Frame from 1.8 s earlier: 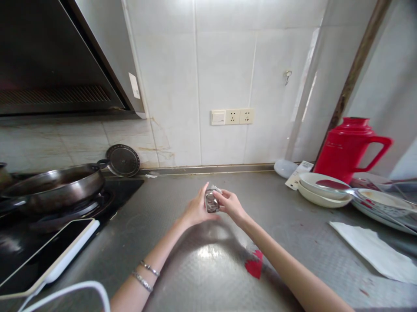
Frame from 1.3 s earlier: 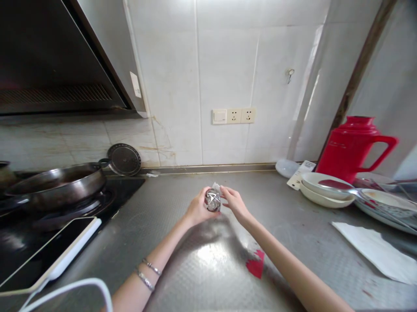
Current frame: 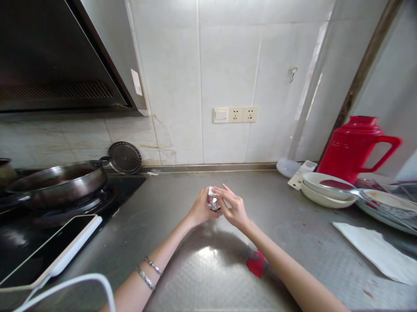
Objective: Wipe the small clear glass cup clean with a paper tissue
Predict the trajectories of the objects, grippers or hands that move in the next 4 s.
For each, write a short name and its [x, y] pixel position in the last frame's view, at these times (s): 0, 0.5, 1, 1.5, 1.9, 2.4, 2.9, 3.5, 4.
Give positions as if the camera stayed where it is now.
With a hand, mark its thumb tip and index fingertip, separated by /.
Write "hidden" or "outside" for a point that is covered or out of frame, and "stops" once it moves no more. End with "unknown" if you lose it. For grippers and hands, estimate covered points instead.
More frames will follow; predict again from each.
small clear glass cup: [214, 202] [212, 196] [212, 196] [212, 196] [214, 199] [208, 198] [209, 194] [216, 202] [217, 206]
small folded white tissue: [212, 192] [209, 198] [208, 201] [213, 191] [218, 187] [208, 186] [202, 199] [214, 210] [225, 199]
right hand: [219, 199]/[210, 193] [217, 206]/[207, 201] [215, 208]/[206, 204] [221, 197]/[214, 191] [221, 190]/[215, 189] [215, 194]/[206, 185] [212, 208]/[200, 203] [229, 219]/[215, 215] [236, 210]/[224, 199]

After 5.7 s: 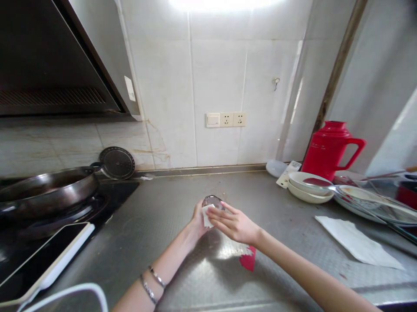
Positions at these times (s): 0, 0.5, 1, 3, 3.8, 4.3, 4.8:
small folded white tissue: [207, 215] [212, 214] [219, 201] [210, 203] [209, 200] [212, 197] [198, 210]
right hand: [218, 226]/[209, 221] [226, 224]/[215, 221] [229, 212]/[220, 203] [221, 213]/[209, 209] [213, 219]/[205, 202] [222, 207]/[212, 200] [209, 219]/[197, 213]

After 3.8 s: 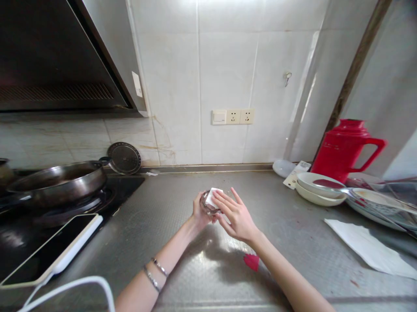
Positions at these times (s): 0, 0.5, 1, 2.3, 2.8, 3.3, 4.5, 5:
small clear glass cup: [209, 202] [213, 206] [212, 198] [207, 199] [209, 200] [209, 204] [202, 197] [202, 197]
small folded white tissue: [214, 198] [217, 195] [202, 206] [206, 205] [205, 201] [210, 196] [217, 197] [215, 218]
left hand: [206, 191]/[218, 196] [210, 192]/[225, 206] [207, 195]/[215, 199] [203, 193]/[210, 199] [204, 194]/[212, 199] [204, 194]/[214, 197] [196, 190]/[206, 191] [195, 189]/[207, 192]
right hand: [218, 216]/[210, 199] [227, 205]/[216, 197] [213, 217]/[201, 210] [216, 214]/[204, 209] [215, 210]/[204, 204] [219, 206]/[207, 201] [224, 201]/[216, 197] [216, 209]/[215, 214]

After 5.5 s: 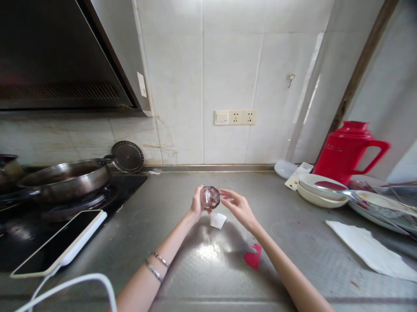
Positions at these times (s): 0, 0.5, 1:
small clear glass cup: [210, 198] [218, 202] [218, 203]
left hand: [204, 186]/[214, 193] [220, 199]/[222, 194] [222, 206]/[218, 188]
right hand: [222, 200]/[218, 192] [215, 213]/[216, 193] [216, 214]/[216, 196]

